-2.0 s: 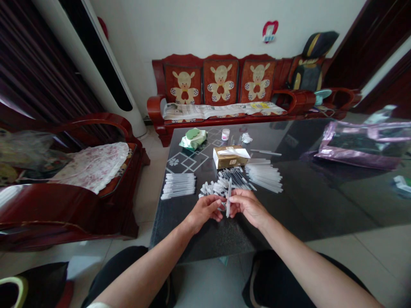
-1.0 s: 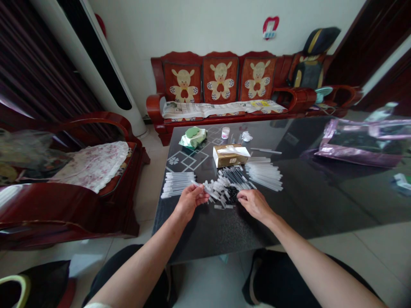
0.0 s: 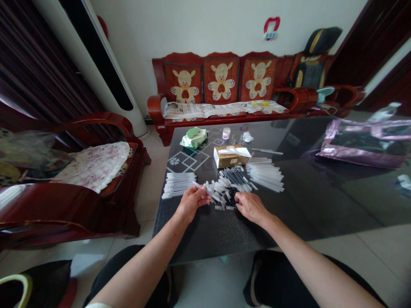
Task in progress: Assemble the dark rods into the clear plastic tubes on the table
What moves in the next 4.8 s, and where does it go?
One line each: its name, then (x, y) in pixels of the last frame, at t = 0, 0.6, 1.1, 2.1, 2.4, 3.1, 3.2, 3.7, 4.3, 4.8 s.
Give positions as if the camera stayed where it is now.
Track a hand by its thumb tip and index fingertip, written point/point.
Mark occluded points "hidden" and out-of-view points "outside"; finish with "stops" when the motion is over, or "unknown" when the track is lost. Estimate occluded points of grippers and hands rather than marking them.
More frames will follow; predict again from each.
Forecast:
small black pen tip: (235, 200) (232, 201) (228, 200) (225, 199) (226, 198) stops
right hand: (240, 204)/(237, 204) (233, 203)/(234, 199) (231, 202)/(231, 199) (227, 202)/(228, 199) (227, 200)/(228, 198) (226, 197)/(226, 203) (227, 195)/(226, 205) (227, 194)/(227, 203) (227, 197)/(227, 198) (227, 195)/(227, 203)

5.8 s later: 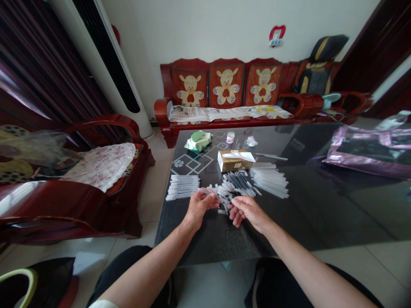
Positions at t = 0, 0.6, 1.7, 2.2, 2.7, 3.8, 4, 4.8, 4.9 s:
clear plastic pen tube: (215, 194) (206, 191) (211, 197) (213, 196) (223, 207) (228, 208) stops
left hand: (215, 193)/(213, 194) (211, 189)/(209, 190) (216, 195)/(216, 201) (217, 196)/(219, 197) (227, 204)/(230, 210) (230, 210)/(234, 214) (228, 210)/(231, 214) (224, 209)/(222, 218) (223, 209)/(220, 219)
right hand: (231, 199)/(230, 208) (236, 196)/(235, 203) (250, 188)/(248, 191) (238, 190)/(239, 192) (236, 190)/(237, 188) (234, 188)/(235, 188) (234, 189)/(231, 188) (235, 195)/(236, 196) (234, 195)/(235, 196)

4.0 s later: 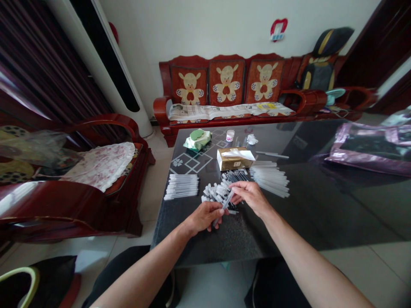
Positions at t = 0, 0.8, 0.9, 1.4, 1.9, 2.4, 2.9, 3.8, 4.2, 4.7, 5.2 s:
clear plastic pen tube: (225, 205) (226, 205) (226, 205) (225, 204) (225, 202) (224, 203) (221, 206) (206, 212) (182, 200) (182, 196) (184, 193)
left hand: (226, 210)/(229, 214) (222, 209)/(220, 218) (221, 209)/(218, 219) (220, 208)/(220, 218) (223, 206)/(222, 217) (224, 207)/(223, 218) (225, 203)/(227, 209) (210, 216)/(214, 218) (183, 200)/(187, 201) (184, 196)/(189, 198) (184, 196)/(190, 195)
right hand: (232, 188)/(229, 188) (233, 194)/(234, 196) (232, 194)/(233, 196) (233, 193)/(233, 196) (233, 190)/(232, 195) (231, 190)/(232, 197) (234, 187)/(228, 193) (218, 217)/(224, 225) (224, 206)/(223, 209) (239, 193)/(237, 195) (245, 195)/(242, 195)

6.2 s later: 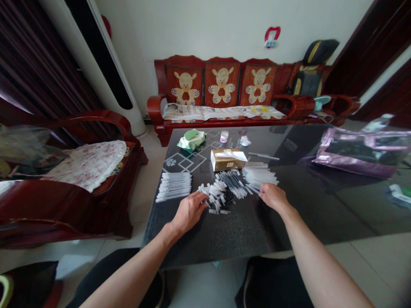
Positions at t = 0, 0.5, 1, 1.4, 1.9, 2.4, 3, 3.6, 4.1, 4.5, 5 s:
clear plastic pen tube: (258, 192) (218, 214) (206, 200) (208, 204) (200, 196) (204, 200) (200, 196) (190, 187) (191, 188) (192, 189) (207, 199)
dark ink refill rod: hidden hidden hidden hidden hidden (237, 195) (236, 190) (222, 196) (221, 197) (220, 197) (210, 202)
left hand: (205, 203)/(210, 202) (218, 205)/(217, 210) (208, 193)/(207, 199) (208, 195)/(207, 201) (203, 190)/(203, 196) (206, 193)/(205, 199) (201, 189)/(202, 194) (188, 184)/(191, 185) (189, 185)/(191, 186) (191, 185)/(192, 186) (205, 193)/(207, 196)
right hand: (263, 194)/(262, 195) (216, 212)/(217, 215) (243, 196)/(241, 198) (230, 198)/(232, 200) (243, 199)/(244, 200) (239, 198)/(240, 199) (241, 192)/(242, 197) (236, 199)/(239, 204) (234, 201)/(238, 205) (233, 201)/(236, 205) (217, 210)/(221, 213)

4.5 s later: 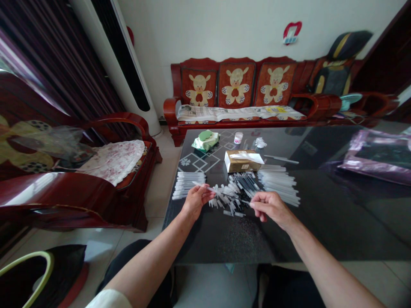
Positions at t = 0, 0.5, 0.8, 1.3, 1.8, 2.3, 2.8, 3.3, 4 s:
clear plastic pen tube: (208, 189) (223, 200) (225, 202) (222, 200) (221, 198) (221, 199) (221, 199) (221, 199) (215, 194)
dark ink refill rod: (236, 198) (227, 203) (226, 204) hidden hidden hidden hidden hidden hidden
left hand: (207, 185)/(208, 186) (221, 194)/(223, 197) (222, 197)/(225, 199) (220, 196)/(223, 197) (220, 194)/(221, 197) (220, 195)/(221, 197) (221, 194)/(221, 197) (220, 193)/(221, 196) (217, 191)/(216, 193)
right hand: (250, 203)/(253, 208) (234, 212)/(237, 215) (235, 214)/(239, 216) (265, 186)/(268, 192) (265, 189)/(263, 190) (258, 188)/(256, 185) (258, 186)/(258, 187) (259, 180)/(260, 183) (251, 190)/(255, 189)

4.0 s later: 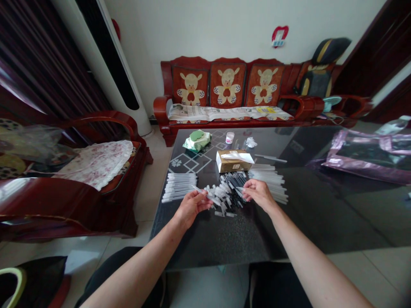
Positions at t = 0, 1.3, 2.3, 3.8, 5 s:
small black pen tip: (243, 189) (224, 203) (221, 203) (223, 200) (223, 199)
right hand: (241, 190)/(245, 189) (226, 205)/(227, 203) (223, 204)/(224, 202) (223, 198)/(224, 205) (225, 196)/(223, 204)

